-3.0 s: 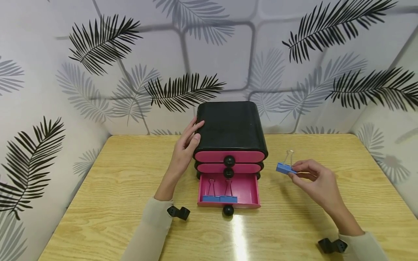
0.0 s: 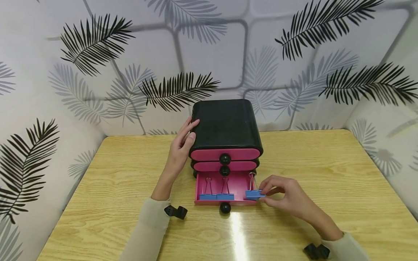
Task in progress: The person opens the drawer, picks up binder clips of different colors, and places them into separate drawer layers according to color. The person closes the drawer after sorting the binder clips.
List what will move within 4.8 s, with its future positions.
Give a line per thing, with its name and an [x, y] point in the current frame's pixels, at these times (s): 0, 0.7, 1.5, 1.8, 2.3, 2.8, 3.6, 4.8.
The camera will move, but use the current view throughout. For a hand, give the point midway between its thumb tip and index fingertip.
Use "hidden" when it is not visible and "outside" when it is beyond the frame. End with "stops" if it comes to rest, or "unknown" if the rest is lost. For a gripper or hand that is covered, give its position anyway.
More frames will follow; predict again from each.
blue binder clip: [253, 193] [248, 194] [244, 193] stops
right hand: [258, 193] [252, 193] [248, 191] [248, 191] [247, 192] [248, 191] [243, 195] [226, 208]

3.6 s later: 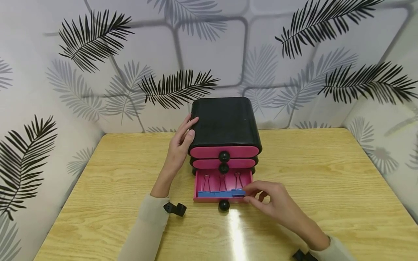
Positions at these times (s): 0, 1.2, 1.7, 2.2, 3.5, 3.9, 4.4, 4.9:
pink drawer with black knob: [224, 188] [224, 188] [224, 187] [225, 186] [224, 178] [224, 174] stops
right hand: [242, 192] [225, 205] [224, 201] [224, 197] [222, 180] [223, 176] stops

